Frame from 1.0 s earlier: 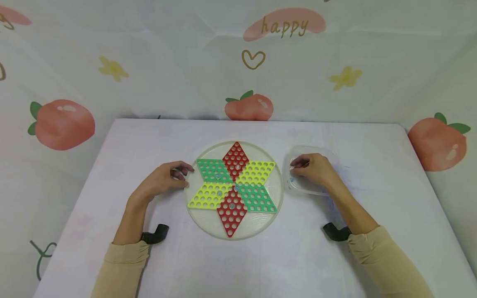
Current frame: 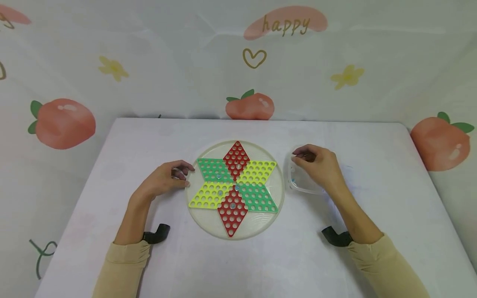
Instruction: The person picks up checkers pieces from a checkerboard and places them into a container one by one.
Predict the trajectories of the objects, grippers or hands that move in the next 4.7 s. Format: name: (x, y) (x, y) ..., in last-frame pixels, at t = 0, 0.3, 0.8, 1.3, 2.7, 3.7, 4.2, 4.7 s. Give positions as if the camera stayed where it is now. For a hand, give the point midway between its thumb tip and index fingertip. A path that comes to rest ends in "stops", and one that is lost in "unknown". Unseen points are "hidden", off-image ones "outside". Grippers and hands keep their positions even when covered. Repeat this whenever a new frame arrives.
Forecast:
right hand: (293, 158) (286, 160) (273, 166) (259, 176) (233, 202) (230, 208) (232, 206) (235, 204)

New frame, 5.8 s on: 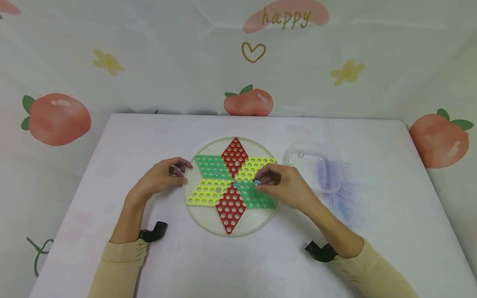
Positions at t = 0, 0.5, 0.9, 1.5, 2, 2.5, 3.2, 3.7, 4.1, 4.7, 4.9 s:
blue glass marble: (257, 182) (269, 175) (284, 166) (295, 160) (298, 156) (298, 159) (296, 162) (296, 162) (295, 168) stops
right hand: (254, 186) (267, 179) (283, 168) (294, 162) (297, 158) (298, 160) (294, 163) (295, 163) (297, 159) (290, 156) (285, 158)

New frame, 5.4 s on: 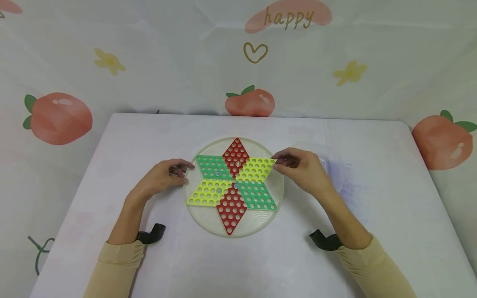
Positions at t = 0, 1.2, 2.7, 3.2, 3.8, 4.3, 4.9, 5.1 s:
blue glass marble: (236, 185) (236, 185) (237, 184) (238, 181) (241, 178) (252, 170) (269, 165) (277, 163)
right hand: (272, 164) (241, 181) (234, 186) (235, 183) (238, 179) (249, 171) (268, 166) (275, 165)

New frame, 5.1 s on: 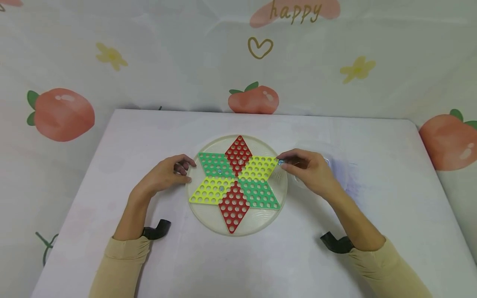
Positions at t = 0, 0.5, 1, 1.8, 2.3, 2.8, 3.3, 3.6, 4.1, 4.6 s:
blue glass marble: (281, 162) (295, 159) (306, 155) (302, 158) (300, 161) stops
right hand: (279, 164) (294, 160) (303, 157) (301, 160) (297, 162) (296, 163) (301, 155) (300, 148) (279, 150) (255, 154)

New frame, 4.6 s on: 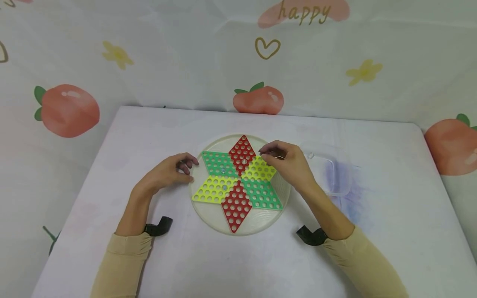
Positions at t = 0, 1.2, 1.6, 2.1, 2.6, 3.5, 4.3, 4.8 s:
clear glass marble: (244, 161) (244, 161) (245, 162) (246, 161) (244, 163) (270, 155) (303, 153) (317, 154)
right hand: (259, 155) (242, 161) (241, 163) (241, 163) (240, 164) (267, 158) (300, 156) (315, 156)

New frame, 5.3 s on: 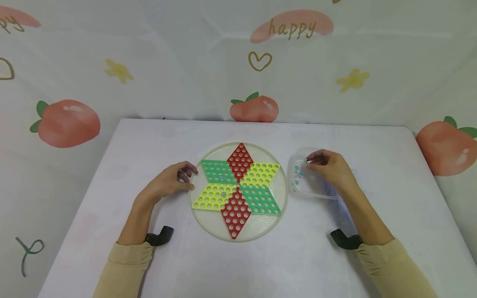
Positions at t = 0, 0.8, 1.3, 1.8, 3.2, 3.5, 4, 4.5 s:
clear glass marble: (309, 161) (303, 167) stops
right hand: (307, 163) (301, 168) (301, 170) (302, 167) (281, 162) (270, 167) (259, 172) (245, 178)

